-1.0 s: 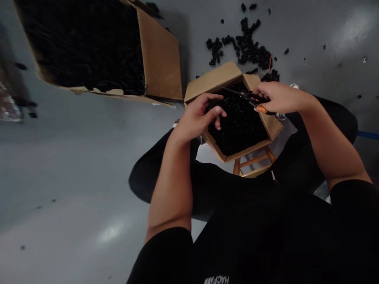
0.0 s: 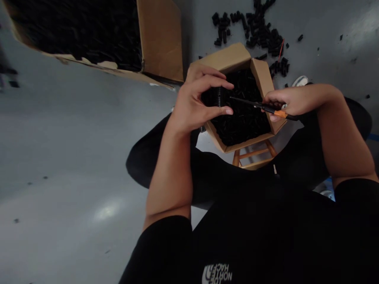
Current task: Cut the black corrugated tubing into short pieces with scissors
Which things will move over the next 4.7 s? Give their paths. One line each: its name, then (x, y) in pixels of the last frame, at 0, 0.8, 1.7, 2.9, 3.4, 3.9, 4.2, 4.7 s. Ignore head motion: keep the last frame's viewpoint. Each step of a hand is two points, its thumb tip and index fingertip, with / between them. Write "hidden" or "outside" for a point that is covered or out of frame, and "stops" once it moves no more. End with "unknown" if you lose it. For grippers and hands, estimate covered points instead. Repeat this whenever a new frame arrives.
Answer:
scissors with orange and black handles: (258, 98) (257, 105) (248, 99) (251, 105) (244, 106) (243, 111) (245, 114) (249, 129)
short black corrugated tube piece: (220, 96) (224, 95) (233, 93) (234, 100) (230, 100) (231, 108) (232, 110) (237, 124)
left hand: (234, 110)/(223, 92) (236, 117)/(225, 86) (240, 101)/(223, 100) (239, 107)/(224, 105) (240, 106)/(217, 104) (241, 114)/(221, 110) (242, 117)/(221, 114) (245, 138)/(234, 133)

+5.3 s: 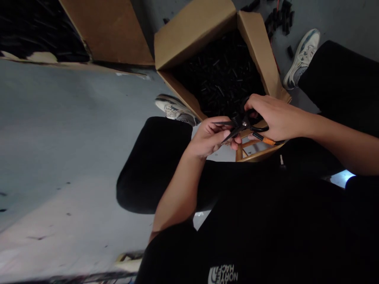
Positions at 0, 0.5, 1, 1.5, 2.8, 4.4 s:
scissors with orange and black handles: (247, 124) (245, 118) (248, 106) (253, 85) hidden hidden
short black corrugated tube piece: (236, 124) (228, 117) (231, 113) hidden hidden hidden
left hand: (232, 134)/(232, 133) (224, 100)/(230, 118) (237, 118)/(232, 103) (230, 130)/(229, 115) (211, 113)/(207, 99) (151, 97)/(125, 62)
right hand: (248, 137)/(241, 117) (238, 141)/(249, 120) (239, 125)/(249, 110) (263, 97)/(258, 84) (263, 108)/(265, 100) (239, 95)/(243, 100)

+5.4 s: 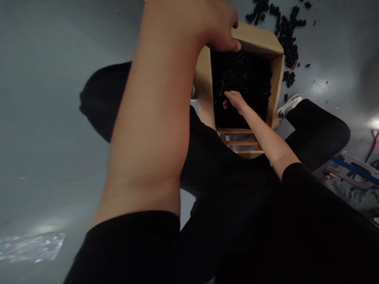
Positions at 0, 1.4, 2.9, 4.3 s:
large all-black scissors: hidden hidden (321, 71) (307, 87)
black corrugated tube piece: hidden hidden (313, 42) (301, 29)
left hand: (237, 52)/(228, 20) (239, 55)/(225, 36) (327, 57)/(303, 55) (311, 44)/(283, 24)
right hand: (224, 92)/(224, 95) (218, 89)/(219, 93) (351, 64)/(319, 88) (309, 87)/(292, 78)

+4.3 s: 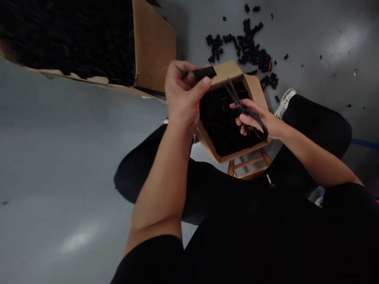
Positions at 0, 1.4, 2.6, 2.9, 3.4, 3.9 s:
large all-black scissors: (243, 110) (239, 111) (236, 118) (235, 119) stops
black corrugated tube piece: (204, 73) (223, 94) (221, 112) (219, 116) (223, 113) (217, 118)
left hand: (212, 84)/(195, 75) (227, 99)/(212, 98) (223, 116)/(211, 115) (220, 120)/(209, 114) (226, 118)/(208, 115) (226, 119)/(218, 117)
right hand: (236, 117)/(230, 108) (232, 118)/(243, 110) (235, 123)/(238, 103) (236, 120)/(237, 108) (235, 125)/(238, 109) (232, 129)/(238, 120)

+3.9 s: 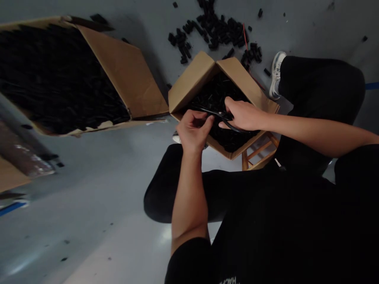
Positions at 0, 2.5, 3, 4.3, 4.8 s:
large all-black scissors: (221, 116) hidden (236, 111) (210, 106) (205, 109)
black corrugated tube piece: (203, 119) (208, 95) (191, 100) (191, 104) (184, 109)
left hand: (212, 117)/(204, 118) (211, 88)/(207, 91) (180, 96)/(180, 105) (187, 99)/(183, 103) (182, 118)/(178, 116)
right hand: (222, 125)/(225, 113) (247, 135)/(239, 134) (242, 116)/(234, 101) (209, 115)/(212, 103) (206, 117)/(202, 103)

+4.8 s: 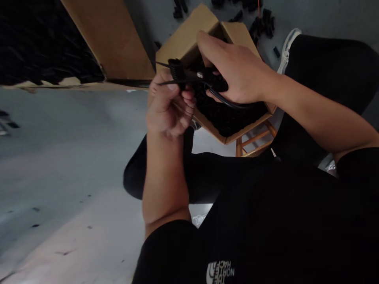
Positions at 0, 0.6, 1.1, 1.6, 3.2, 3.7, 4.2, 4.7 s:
large all-black scissors: (205, 78) (211, 84) (212, 79) (213, 87) (263, 75) (237, 72) (221, 78) (224, 79)
black corrugated tube piece: (177, 73) (188, 81) (189, 75) (184, 81) hidden hidden hidden hidden
short black corrugated tube piece: hidden hidden hidden hidden (221, 99) (185, 55) (195, 66) (198, 71)
left hand: (174, 85)/(169, 83) (180, 80)/(179, 90) (192, 75)/(186, 84) (175, 81)/(183, 95) (225, 103)/(223, 98) (190, 60)/(180, 60) (199, 69)/(186, 76) (201, 76)/(191, 77)
right hand: (205, 89)/(202, 70) (218, 98)/(213, 77) (214, 91)/(216, 74) (219, 102)/(220, 83) (267, 80)/(262, 61) (231, 85)/(241, 77) (220, 95)/(224, 79) (218, 95)/(225, 79)

